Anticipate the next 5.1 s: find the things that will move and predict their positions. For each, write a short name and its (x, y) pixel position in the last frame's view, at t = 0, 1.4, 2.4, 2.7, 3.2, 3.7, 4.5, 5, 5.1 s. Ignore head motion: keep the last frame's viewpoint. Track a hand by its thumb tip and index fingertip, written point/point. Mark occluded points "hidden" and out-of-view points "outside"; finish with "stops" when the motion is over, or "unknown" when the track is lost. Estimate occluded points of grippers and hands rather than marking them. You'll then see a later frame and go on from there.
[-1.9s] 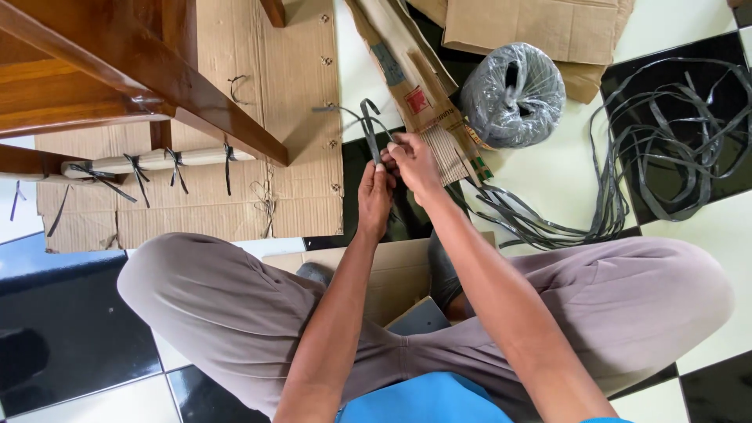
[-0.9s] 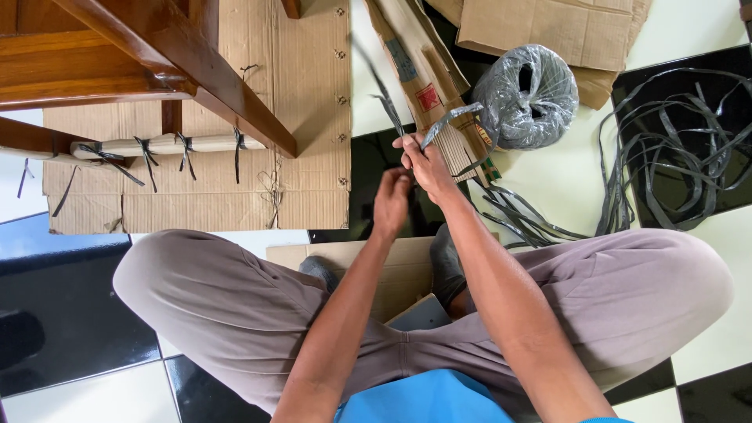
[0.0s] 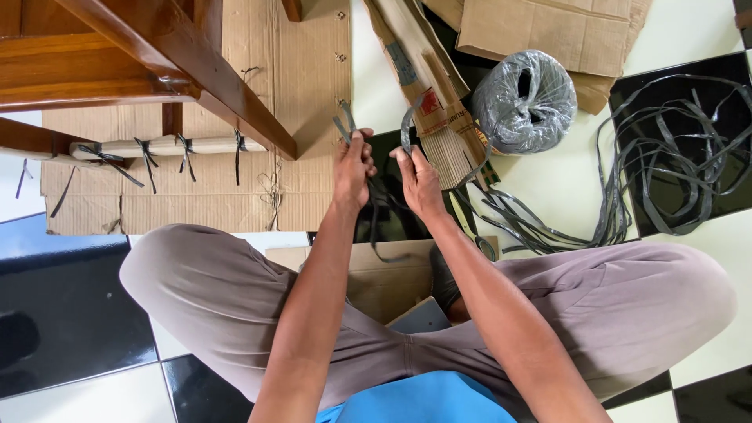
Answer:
bunch of short black plastic twine strips: (364, 176) (373, 165) (364, 168) (354, 175) (356, 184) (394, 170) (371, 178) stops
left hand: (355, 134)/(369, 133) (347, 129)/(362, 138) (328, 130)/(343, 135) (291, 140)/(303, 144) (278, 163)/(287, 171) (388, 152)/(364, 127) (406, 152)/(412, 155) (402, 147)/(406, 153) (401, 147)/(405, 152)
right hand: (399, 157)/(390, 154) (382, 168)/(379, 178) (375, 176)/(379, 185) (379, 191)/(383, 196) (445, 170)/(456, 179) (438, 172)/(449, 179) (471, 238)/(473, 234) stops

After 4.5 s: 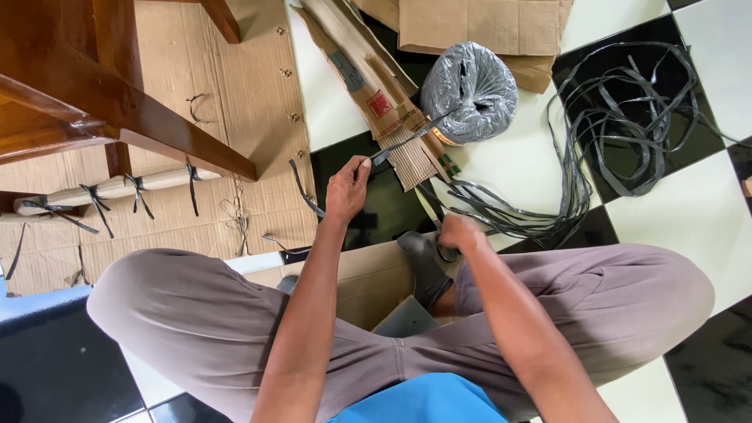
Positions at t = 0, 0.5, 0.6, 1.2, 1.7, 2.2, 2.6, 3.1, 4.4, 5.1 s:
scissors with black and teal handles: (438, 228) (440, 228) (438, 227) (433, 220) (419, 221) (398, 197) (389, 194) (389, 192) (383, 212) (370, 218)
left hand: (365, 164)/(372, 166) (360, 160)/(366, 164) (359, 160)/(364, 164) (353, 155)/(353, 155) (350, 155)/(352, 157) (355, 160)/(357, 160) (360, 165)/(362, 166) (359, 165)/(361, 166) (332, 159)/(345, 163) (334, 163)/(345, 166)
right hand: (446, 235)/(447, 231) (445, 237)/(450, 227) (445, 239)/(449, 227) (447, 227)/(437, 212) (418, 237)/(409, 212) (402, 213)/(393, 195) (393, 205)/(387, 189) (390, 201)/(388, 190) (397, 218)/(395, 214) (441, 103)/(440, 93)

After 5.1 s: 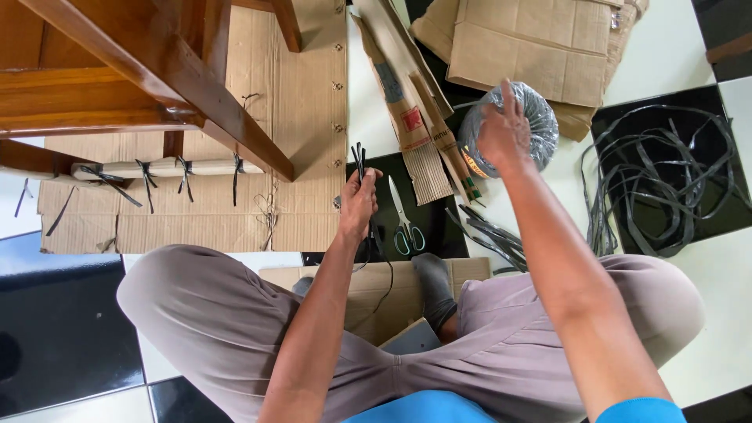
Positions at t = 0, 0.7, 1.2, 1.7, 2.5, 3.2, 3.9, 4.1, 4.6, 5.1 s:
bunch of short black plastic twine strips: (364, 200) (372, 187) (368, 181) (367, 178) (354, 184) (354, 190) (370, 196) (364, 207) (359, 213) (361, 213)
left hand: (371, 172)/(380, 176) (372, 161)/(382, 156) (356, 154)/(372, 149) (368, 155)/(374, 162) (314, 150)/(330, 159) (273, 166)/(284, 168) (424, 191)/(427, 185) (418, 186)/(417, 192) (412, 192)/(419, 195) (382, 165)/(385, 167)
right hand: (482, 126)/(481, 116) (389, 158)/(378, 155) (382, 165)/(386, 159) (380, 176)/(374, 170) (366, 195)/(361, 188) (423, 195)/(424, 211) (413, 212)/(413, 211) (408, 215)/(414, 217) (414, 205)/(424, 214) (416, 176)/(426, 170)

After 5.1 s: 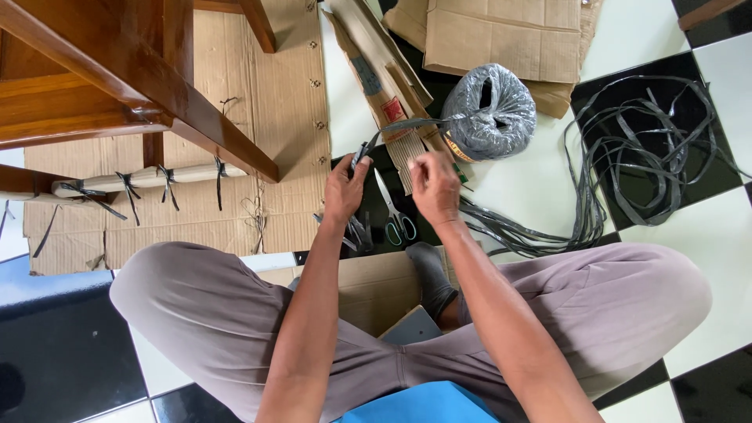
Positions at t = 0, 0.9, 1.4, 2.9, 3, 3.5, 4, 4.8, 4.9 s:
scissors with black and teal handles: (394, 215) (384, 213) (395, 209) (399, 197) (399, 197) (394, 217) (402, 216) (394, 204) (394, 204)
bunch of short black plastic twine strips: (349, 211) (346, 213) (341, 213) (348, 221) (348, 221) (348, 222) (350, 220) (365, 215) (364, 215)
left hand: (366, 162)/(370, 164) (359, 160)/(358, 162) (350, 159)/(349, 161) (372, 173)/(368, 173) (371, 172)/(367, 173) (357, 169)/(354, 172) (334, 167)/(343, 170) (349, 176)/(354, 174) (349, 181)/(354, 175)
right hand: (402, 170)/(412, 164) (388, 228)/(394, 214) (402, 228)/(395, 201) (395, 213)/(393, 193) (395, 213)/(394, 194) (399, 233)/(402, 219) (411, 231)/(413, 230) (477, 155)/(487, 151) (482, 148)/(491, 141)

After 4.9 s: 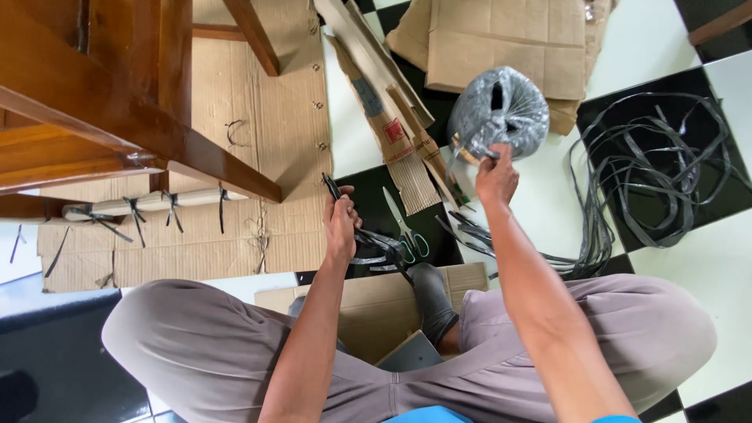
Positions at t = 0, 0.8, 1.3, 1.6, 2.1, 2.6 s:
bunch of short black plastic twine strips: (361, 233) (330, 210) (363, 205) (356, 202) stops
narrow folded cardboard strip with green print: (427, 147) (427, 147) (427, 147) (427, 147) (424, 133) (439, 133)
left hand: (346, 197)/(351, 190) (303, 186)/(306, 178) (327, 203)/(333, 207) (333, 207)/(338, 211) (339, 212)/(345, 214) (339, 214)/(346, 216)
right hand: (481, 159)/(490, 151) (348, 211)/(351, 221) (365, 205)/(374, 200) (395, 184)/(400, 187) (429, 180)/(430, 173) (412, 173)/(412, 164)

